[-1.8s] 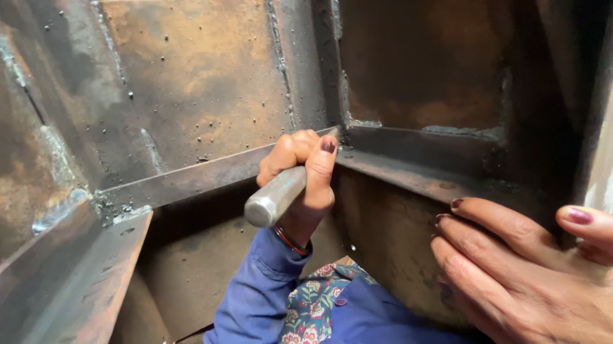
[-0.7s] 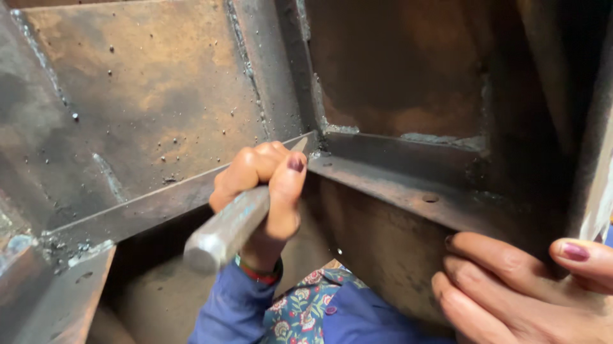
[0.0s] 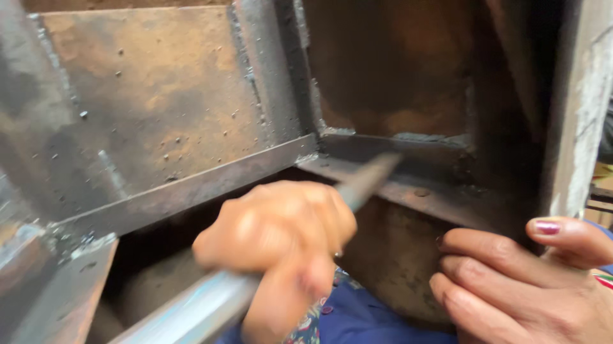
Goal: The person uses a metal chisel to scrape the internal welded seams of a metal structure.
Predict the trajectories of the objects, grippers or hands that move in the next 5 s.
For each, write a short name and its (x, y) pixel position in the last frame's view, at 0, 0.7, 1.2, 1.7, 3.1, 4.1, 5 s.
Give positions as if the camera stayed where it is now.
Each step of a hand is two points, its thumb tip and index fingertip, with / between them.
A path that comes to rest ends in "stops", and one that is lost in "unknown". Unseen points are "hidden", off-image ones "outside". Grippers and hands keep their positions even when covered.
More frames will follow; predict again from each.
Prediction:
steel chisel: (287, 248) (153, 179) (226, 167) (247, 162) (206, 179) (247, 70) (277, 174)
left hand: (323, 248)/(306, 257) (149, 149)/(147, 163) (247, 130)/(242, 154) (253, 125)/(252, 148) (203, 155)/(201, 172) (273, 92)/(265, 99) (303, 186)/(297, 190)
right hand: (470, 307)/(455, 279) (457, 288)/(443, 273) (460, 292)/(438, 272) (469, 287)/(440, 251) (467, 286)/(431, 262) (442, 306)/(443, 293) (441, 259)/(432, 256)

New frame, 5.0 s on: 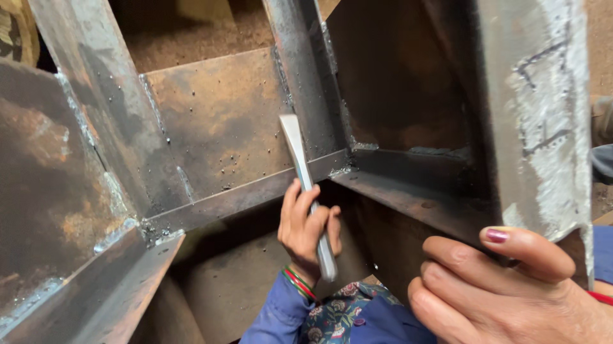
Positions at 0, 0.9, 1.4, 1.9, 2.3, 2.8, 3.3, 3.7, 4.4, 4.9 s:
steel chisel: (307, 191) (257, 116) (295, 197) (241, 226) (227, 133) (223, 168) (205, 192) (203, 176) (206, 171) (149, 156)
left hand: (331, 204)/(324, 208) (262, 104)/(271, 105) (315, 196)/(306, 193) (290, 221)/(277, 232) (275, 165)/(257, 153) (225, 158)/(238, 159) (195, 187)/(209, 185) (191, 170)/(208, 171) (211, 172)/(189, 160) (171, 102)/(151, 119)
right hand: (448, 296)/(435, 290) (425, 281)/(440, 281) (412, 267)/(430, 274) (403, 253)/(423, 264) (400, 260)/(423, 265) (399, 257)/(424, 259) (410, 270)/(436, 281) (424, 278)/(450, 292) (417, 272)/(436, 273) (419, 266)/(437, 257)

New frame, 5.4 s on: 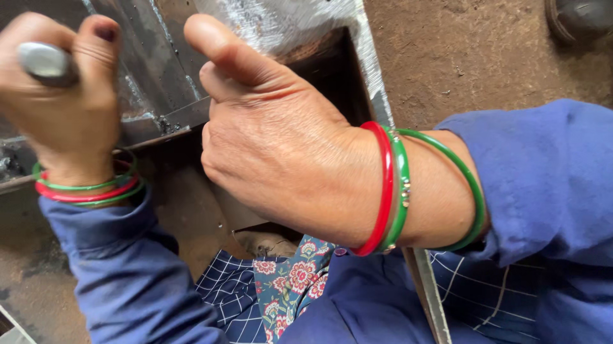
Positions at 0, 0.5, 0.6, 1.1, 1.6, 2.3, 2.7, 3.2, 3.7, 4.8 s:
steel chisel: (62, 69) (68, 96) (109, 106) (128, 102) (216, 133) (207, 127) (214, 118) (223, 120) (210, 127) (71, 80)
left hand: (108, 60)/(101, 80) (99, 64)/(98, 92) (123, 76)/(117, 101) (158, 65)/(149, 100) (266, 135)/(257, 123) (273, 125)/(262, 128) (286, 105)/(273, 107) (287, 117)/(277, 118) (277, 114)/(269, 114) (95, 51)/(100, 79)
right hand: (234, 126)/(291, 133) (225, 67)/(249, 87) (220, 49)/(270, 91) (238, 111)/(291, 119) (257, 146)/(285, 141) (279, 135)/(302, 141) (252, 141)/(273, 140) (266, 139)/(289, 143) (259, 130)/(257, 139) (262, 48)/(290, 55)

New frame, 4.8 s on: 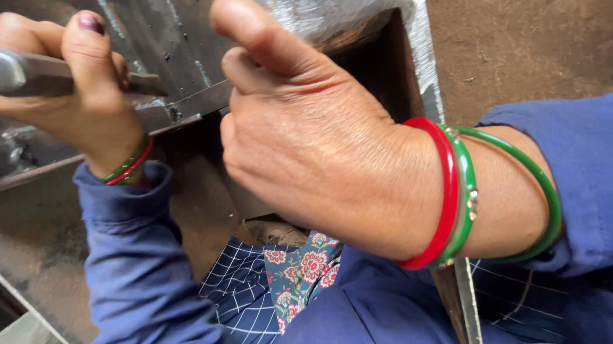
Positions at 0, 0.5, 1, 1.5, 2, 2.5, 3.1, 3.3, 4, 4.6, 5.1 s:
steel chisel: (81, 79) (143, 91) (109, 77) (101, 89) (125, 79) (104, 66) (133, 94) (108, 88) (91, 72) (107, 96) (116, 99)
left hand: (102, 48)/(110, 77) (153, 50)/(146, 83) (145, 32)/(133, 66) (116, 58)/(123, 91) (153, 47)/(142, 79) (150, 42)/(137, 71) (172, 58)/(158, 91) (136, 56)/(128, 90) (118, 57)/(97, 74) (137, 60)/(119, 88) (140, 63)/(133, 97)
right hand: (272, 40)/(302, 46) (265, 110)/(316, 127) (251, 42)/(319, 76) (255, 52)/(331, 78) (217, 46)/(304, 90) (257, 70)/(317, 90) (219, 38)/(300, 101) (236, 43)/(305, 93) (241, 95)/(317, 102) (232, 29)/(315, 98) (240, 41)/(313, 95)

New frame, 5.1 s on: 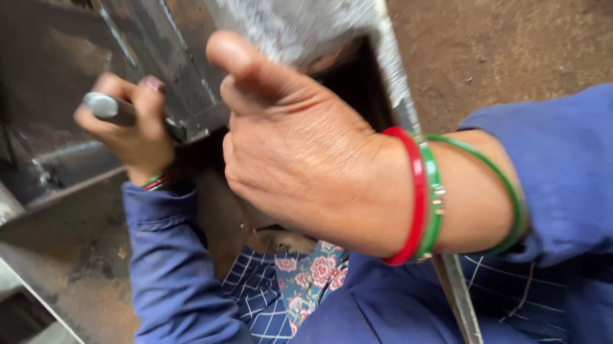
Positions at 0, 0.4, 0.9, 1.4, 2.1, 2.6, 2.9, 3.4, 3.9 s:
steel chisel: (129, 116) (147, 129) (128, 116) (168, 115) (203, 182) (188, 301) outside (135, 173) (190, 120)
left hand: (149, 81)/(145, 113) (161, 87)/(154, 120) (145, 80)/(145, 111) (182, 79)/(173, 105) (266, 181)/(249, 188) (258, 287)/(228, 313) outside outside (131, 267)/(68, 244)
right hand: (233, 57)/(302, 104) (227, 68)/(295, 101) (218, 63)/(289, 110) (286, 147)/(320, 146) (256, 152)/(293, 148) (243, 158)/(264, 150) (160, 280)/(237, 260) (74, 154)/(91, 143) (205, 128)/(191, 110)

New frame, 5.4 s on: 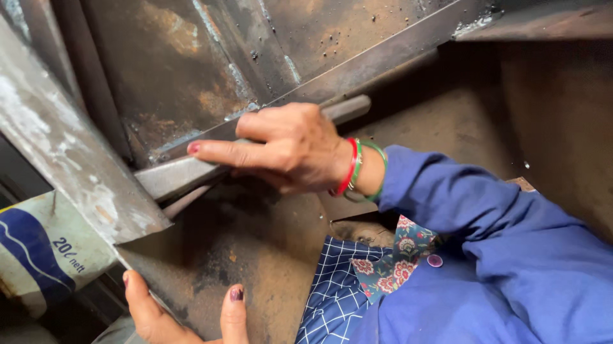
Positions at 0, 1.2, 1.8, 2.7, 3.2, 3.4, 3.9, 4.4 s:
steel chisel: (249, 148) (266, 135) (269, 148) (249, 150) (272, 132) (283, 134) (296, 128) (283, 128)
right hand: (248, 165)/(206, 145) (248, 159)/(212, 126) (251, 161)/(210, 140) (239, 163)/(196, 144) (268, 145)/(230, 131) (278, 144)/(244, 128) (271, 147)/(241, 124) (268, 140)/(236, 119)

